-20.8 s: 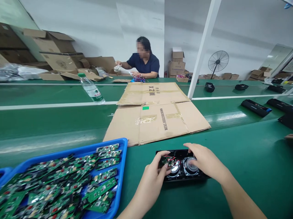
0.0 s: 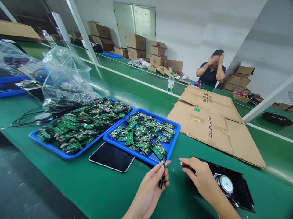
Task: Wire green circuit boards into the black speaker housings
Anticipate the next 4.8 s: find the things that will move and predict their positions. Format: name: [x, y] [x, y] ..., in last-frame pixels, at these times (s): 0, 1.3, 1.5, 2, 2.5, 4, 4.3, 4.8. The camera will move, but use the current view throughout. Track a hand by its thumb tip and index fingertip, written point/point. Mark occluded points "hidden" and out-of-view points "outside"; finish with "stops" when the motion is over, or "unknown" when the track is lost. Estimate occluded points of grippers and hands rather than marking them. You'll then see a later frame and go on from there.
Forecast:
black speaker housing: [220, 184] [220, 184] [220, 184] [220, 184] [214, 185] [218, 189] stops
green circuit board: [163, 172] [181, 173] [182, 171] [179, 177] hidden [202, 186] [203, 183] [205, 184]
left hand: [165, 165]/[169, 162] [184, 178]/[182, 169] [177, 175]/[181, 173] [182, 183]/[179, 168] unknown
right hand: [184, 166]/[178, 163] [191, 173]/[188, 181] [190, 175]/[186, 184] [189, 180]/[185, 179] [223, 207]/[216, 176] [213, 190]/[210, 197] [214, 190]/[211, 197] [214, 191]/[213, 202]

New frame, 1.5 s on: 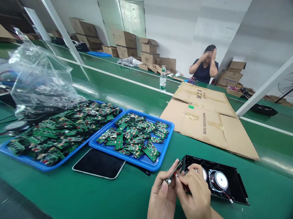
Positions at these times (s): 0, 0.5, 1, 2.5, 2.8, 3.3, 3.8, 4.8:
black speaker housing: [214, 180] [214, 180] [209, 183] [212, 187] stops
green circuit board: [173, 174] [170, 181] hidden [196, 186] [197, 183] [199, 184] [202, 190] [200, 180]
left hand: [166, 180]/[171, 176] [172, 187]/[170, 170] unknown
right hand: [180, 178]/[177, 187] [180, 183]/[176, 182] [219, 204]/[210, 173] [207, 190]/[204, 196] [208, 189]/[206, 197] [208, 190]/[208, 202] [207, 190]/[204, 192] [210, 184]/[207, 189]

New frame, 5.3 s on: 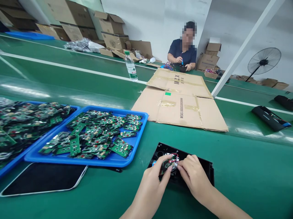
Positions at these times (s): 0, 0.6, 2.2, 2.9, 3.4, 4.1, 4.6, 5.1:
black speaker housing: [181, 168] [181, 168] [180, 167] [200, 162] [275, 171] hidden hidden hidden
green circuit board: [169, 166] [170, 167] [160, 174] [186, 163] [267, 167] hidden hidden hidden
left hand: [170, 166]/[174, 158] [171, 167]/[178, 162] [171, 173]/[162, 178] [160, 162]/[158, 174] unknown
right hand: [179, 165]/[177, 171] [179, 166]/[178, 174] [182, 179]/[182, 157] [203, 178]/[198, 151] [264, 164]/[278, 160] [205, 159]/[206, 155] stops

